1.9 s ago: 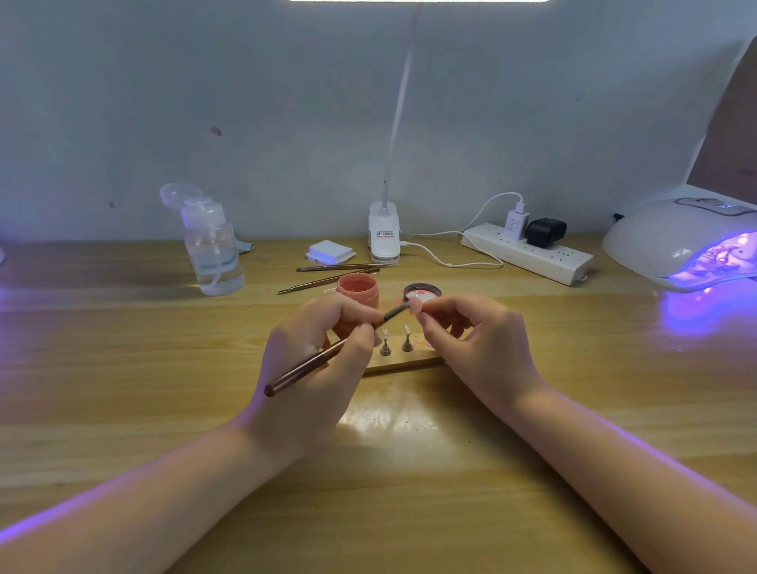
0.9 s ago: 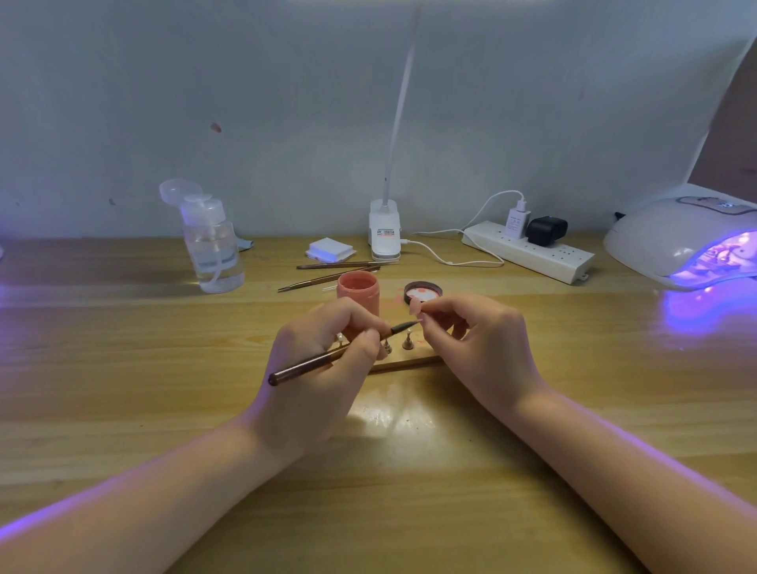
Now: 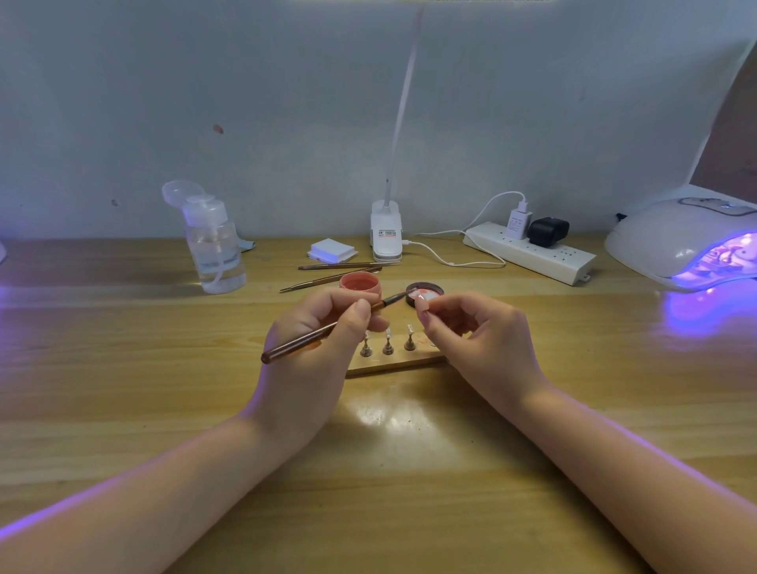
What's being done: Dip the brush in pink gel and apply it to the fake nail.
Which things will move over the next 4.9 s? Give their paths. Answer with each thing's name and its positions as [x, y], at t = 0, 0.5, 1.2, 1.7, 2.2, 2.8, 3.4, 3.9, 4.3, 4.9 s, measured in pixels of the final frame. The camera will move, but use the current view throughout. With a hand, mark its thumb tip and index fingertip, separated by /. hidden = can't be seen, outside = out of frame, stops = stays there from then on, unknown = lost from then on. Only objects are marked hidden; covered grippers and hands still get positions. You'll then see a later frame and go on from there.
rose-gold nail brush: [336, 325] [332, 326] [322, 300] [344, 243] [301, 231] [275, 265] [268, 269] [274, 277] [289, 249] [355, 338]
left hand: [365, 307]/[381, 305] [355, 304]/[373, 303] [347, 283]/[360, 281] [353, 257]/[351, 260] [314, 235]/[318, 239] [285, 266]/[291, 270] [281, 268]/[287, 273] [283, 274]/[291, 280] [298, 222]/[319, 238] [380, 315]/[391, 308]

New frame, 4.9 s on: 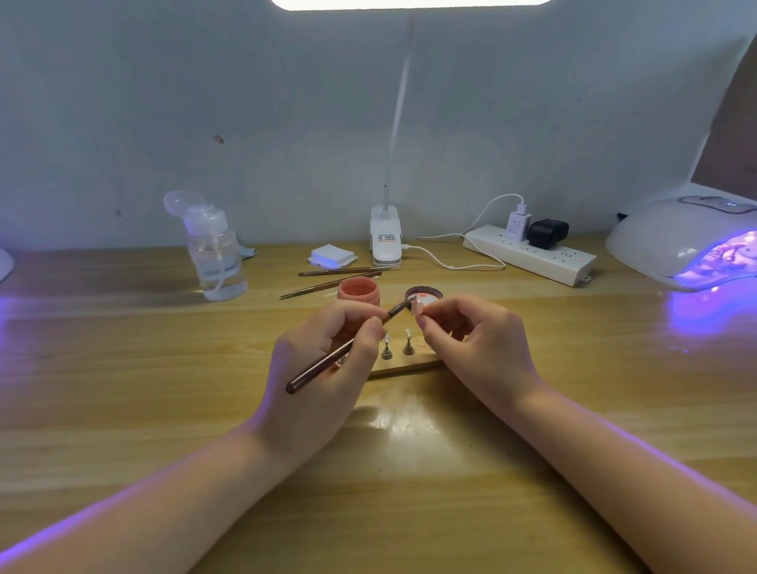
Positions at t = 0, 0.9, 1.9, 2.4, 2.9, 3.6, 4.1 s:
rose-gold nail brush: [351, 343] [351, 346] [337, 338] [340, 338] [353, 351] [353, 348] [344, 355]
left hand: [375, 321]/[387, 313] [380, 324]/[390, 319] [361, 317]/[380, 313] [366, 316]/[382, 310] [384, 330]/[396, 322] [386, 328]/[398, 317] [375, 329]/[391, 330]

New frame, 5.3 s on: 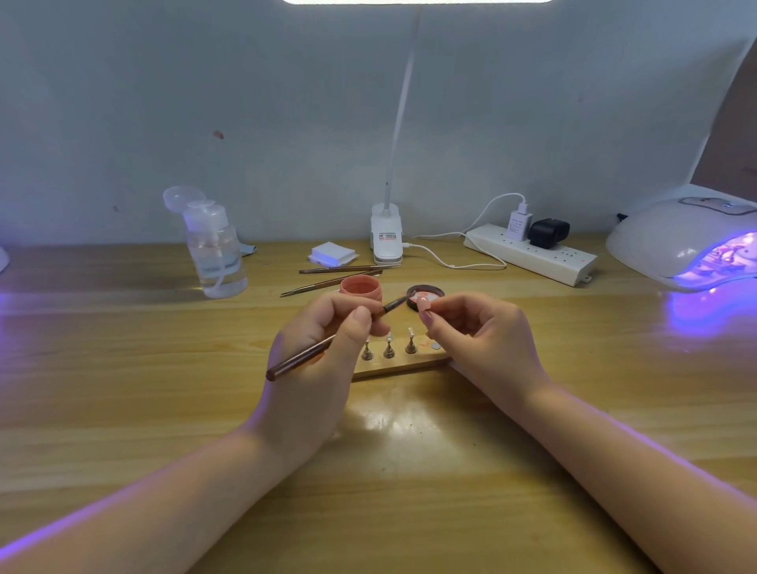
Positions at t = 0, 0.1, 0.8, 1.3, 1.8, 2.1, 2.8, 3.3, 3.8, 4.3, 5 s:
rose-gold nail brush: [339, 336] [347, 342] [358, 339] [348, 345] [353, 336] [344, 341] [349, 340] [343, 349] [350, 343] [346, 354] [352, 359]
left hand: [363, 315]/[383, 314] [372, 323]/[390, 319] [389, 324]/[400, 312] [375, 326]/[390, 321] [382, 320]/[395, 309] [373, 319]/[388, 314] [378, 318]/[392, 311] [370, 325]/[387, 328] [382, 319]/[395, 315] [379, 332]/[391, 333] [386, 338]/[402, 335]

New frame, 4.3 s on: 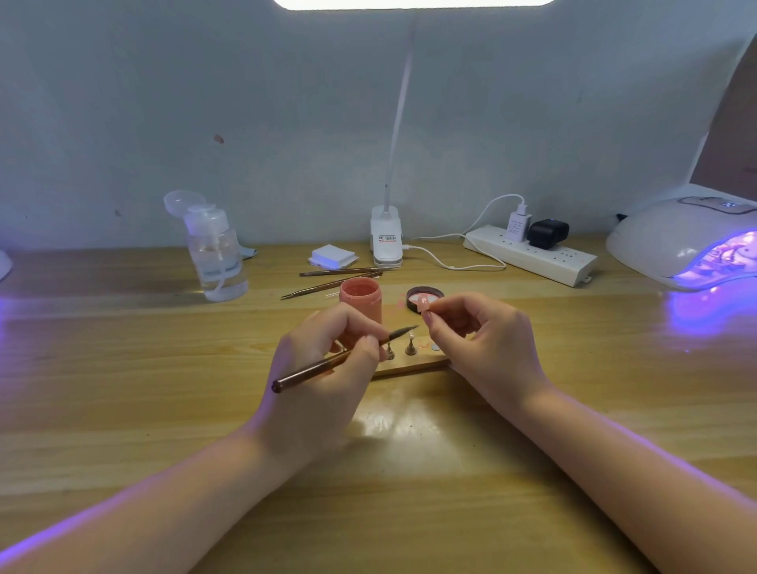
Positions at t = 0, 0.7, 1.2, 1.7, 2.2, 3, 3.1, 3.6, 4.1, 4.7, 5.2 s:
rose-gold nail brush: [345, 356] [352, 361] [343, 339] [340, 347] [321, 330] [329, 337] [329, 337] [339, 344] [346, 351] [353, 359] [355, 357]
fake nail on a metal stand: [423, 308] [420, 311] [422, 309] [433, 300] [430, 323] [435, 317] [435, 317] [435, 317] hidden hidden hidden
fake nail on a metal stand: [410, 344] [410, 344] [410, 344] [410, 344] [410, 344] [410, 344] [410, 344] [419, 327] [423, 316] [421, 310] [420, 310]
left hand: [378, 334]/[390, 335] [385, 340]/[401, 337] [376, 315]/[388, 309] [364, 324]/[384, 325] [337, 306]/[352, 299] [348, 316]/[365, 312] [349, 318]/[368, 315] [362, 323]/[377, 318] [374, 328]/[384, 323] [380, 333]/[395, 324] [383, 335]/[399, 326]
right hand: [427, 317]/[422, 307] [423, 313]/[423, 311] [427, 314]/[422, 305] [432, 308]/[431, 304] [426, 327]/[431, 330] [437, 336]/[449, 316] [435, 328]/[445, 326] [412, 325]/[414, 320] [426, 320]/[423, 318] [425, 316]/[424, 305] [423, 315]/[422, 304]

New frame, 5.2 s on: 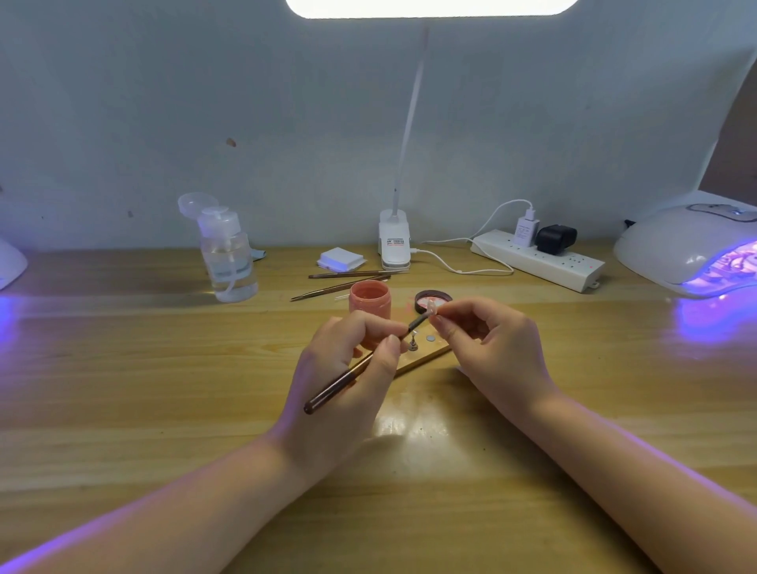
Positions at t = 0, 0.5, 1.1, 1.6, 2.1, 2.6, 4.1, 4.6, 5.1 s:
rose-gold nail brush: [368, 360] [329, 241] [342, 245] [287, 257] [307, 271] [360, 341] [354, 353] [361, 346] [357, 352]
left hand: [396, 338]/[410, 329] [343, 245]/[349, 259] [353, 252]/[350, 252] [301, 262]/[300, 264] [322, 261]/[339, 263] [385, 319]/[398, 304] [383, 324]/[397, 326] [389, 319]/[402, 320] [386, 325]/[400, 328]

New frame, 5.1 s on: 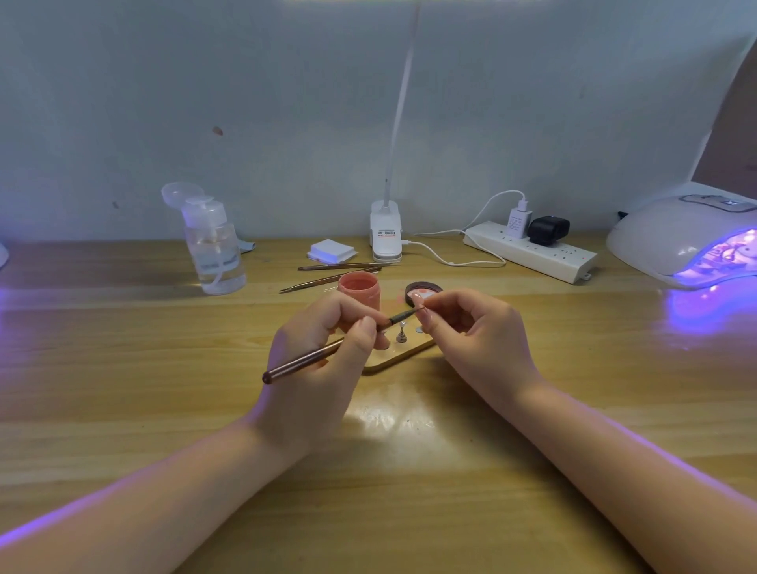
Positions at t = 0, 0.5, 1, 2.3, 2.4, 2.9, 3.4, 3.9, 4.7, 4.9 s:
rose-gold nail brush: [342, 343] [342, 331] [339, 341] [329, 329] [324, 296] [348, 244] [276, 245] [258, 264] [355, 343] [349, 351]
left hand: [371, 315]/[386, 318] [371, 307]/[382, 307] [368, 311]/[384, 313] [355, 304]/[374, 312] [348, 275]/[361, 291] [355, 259]/[354, 267] [288, 250]/[304, 257] [272, 262]/[291, 267] [380, 318]/[395, 303] [386, 317]/[392, 305]

